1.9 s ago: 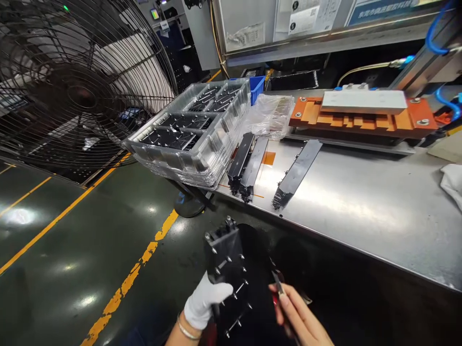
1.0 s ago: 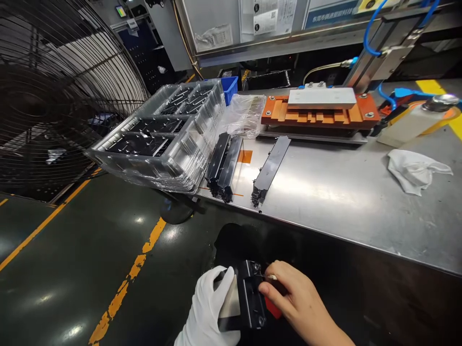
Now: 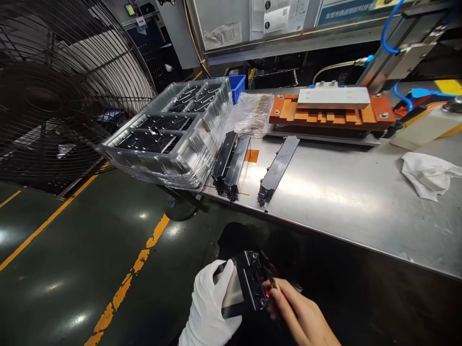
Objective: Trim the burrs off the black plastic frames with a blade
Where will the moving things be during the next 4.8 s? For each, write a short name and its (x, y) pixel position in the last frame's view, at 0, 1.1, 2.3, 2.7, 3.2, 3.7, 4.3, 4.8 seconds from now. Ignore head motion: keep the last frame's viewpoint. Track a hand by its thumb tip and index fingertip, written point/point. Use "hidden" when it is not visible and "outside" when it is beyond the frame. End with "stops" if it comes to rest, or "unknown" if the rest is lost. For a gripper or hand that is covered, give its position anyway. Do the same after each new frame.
black plastic frame: (242, 285) (230, 272) (216, 276) (214, 279) (223, 282) (218, 277) stops
metal utility knife: (274, 286) (271, 281) (285, 275) (284, 272) (277, 281) (276, 313) (278, 308) (284, 300)
left hand: (230, 299)/(229, 265) (213, 286)/(226, 253) (211, 274)/(235, 255) (207, 283)/(237, 261) (208, 294)/(238, 270) (211, 284)/(235, 257) stops
right hand: (274, 288)/(264, 289) (272, 285)/(264, 293) (274, 280)/(262, 262) (274, 278)/(261, 262) (271, 288)/(258, 277) (261, 288)/(261, 307) (262, 285)/(261, 303) (268, 279)/(265, 297)

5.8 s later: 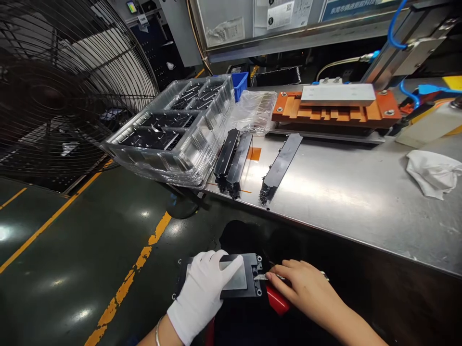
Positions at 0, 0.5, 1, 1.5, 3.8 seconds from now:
metal utility knife: (287, 277) (279, 260) (268, 255) (270, 254) (269, 276)
left hand: (215, 275)/(240, 257) (213, 276)/(239, 256) (217, 273)/(241, 256) (217, 276)/(238, 254) (223, 277)/(227, 296)
right hand: (270, 270)/(270, 277) (269, 265)/(265, 257) (259, 268)/(257, 243) (260, 266)/(257, 243) (258, 281)/(257, 282)

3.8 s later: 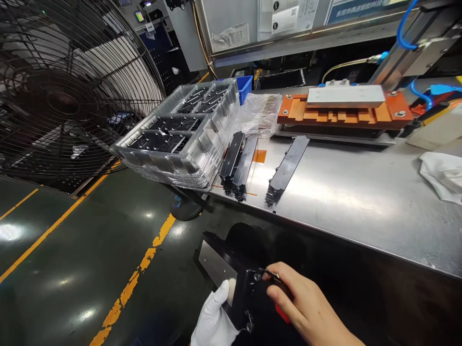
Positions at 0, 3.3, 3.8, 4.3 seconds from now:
black plastic frame: (227, 279) hidden hidden (203, 266)
metal utility knife: (278, 281) (268, 303) (304, 269) (305, 267)
right hand: (267, 285)/(265, 286) (257, 280)/(257, 308) (260, 275)/(260, 258) (260, 276)/(260, 264)

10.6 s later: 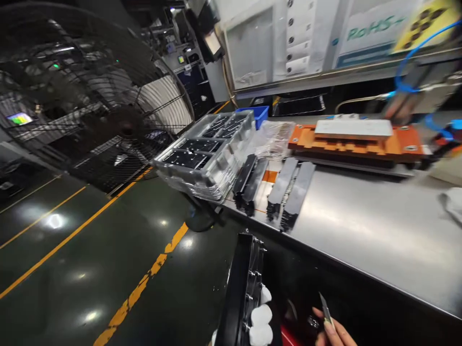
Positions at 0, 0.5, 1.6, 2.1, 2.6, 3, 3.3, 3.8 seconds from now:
black plastic frame: (242, 293) (236, 285) (219, 259) (217, 274) (241, 269) (235, 280) (243, 279) (250, 293)
metal utility knife: hidden hidden hidden (282, 292) (270, 326) (281, 294) (272, 324) (270, 301)
left hand: (245, 275)/(269, 286) (221, 266)/(246, 279) (198, 253)/(215, 242) (200, 249)/(220, 249) (229, 245)/(244, 252) (227, 249)/(243, 259) (233, 248)/(248, 254) (242, 258)/(256, 278)

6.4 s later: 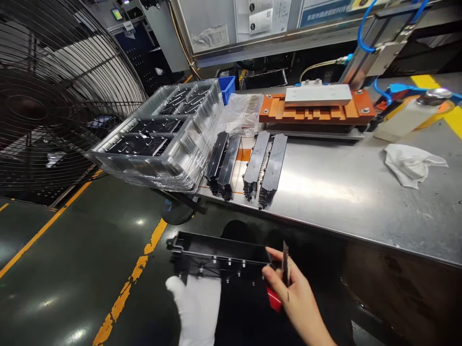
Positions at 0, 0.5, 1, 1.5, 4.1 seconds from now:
black plastic frame: (220, 258) (195, 254) (197, 255) (201, 254) (211, 258)
metal utility knife: (286, 264) (270, 278) (252, 293) (255, 279) hidden
left hand: (175, 266)/(201, 242) (173, 259)/(190, 238) (177, 257)/(193, 239) (181, 254)/(197, 240) (200, 245)/(204, 231)

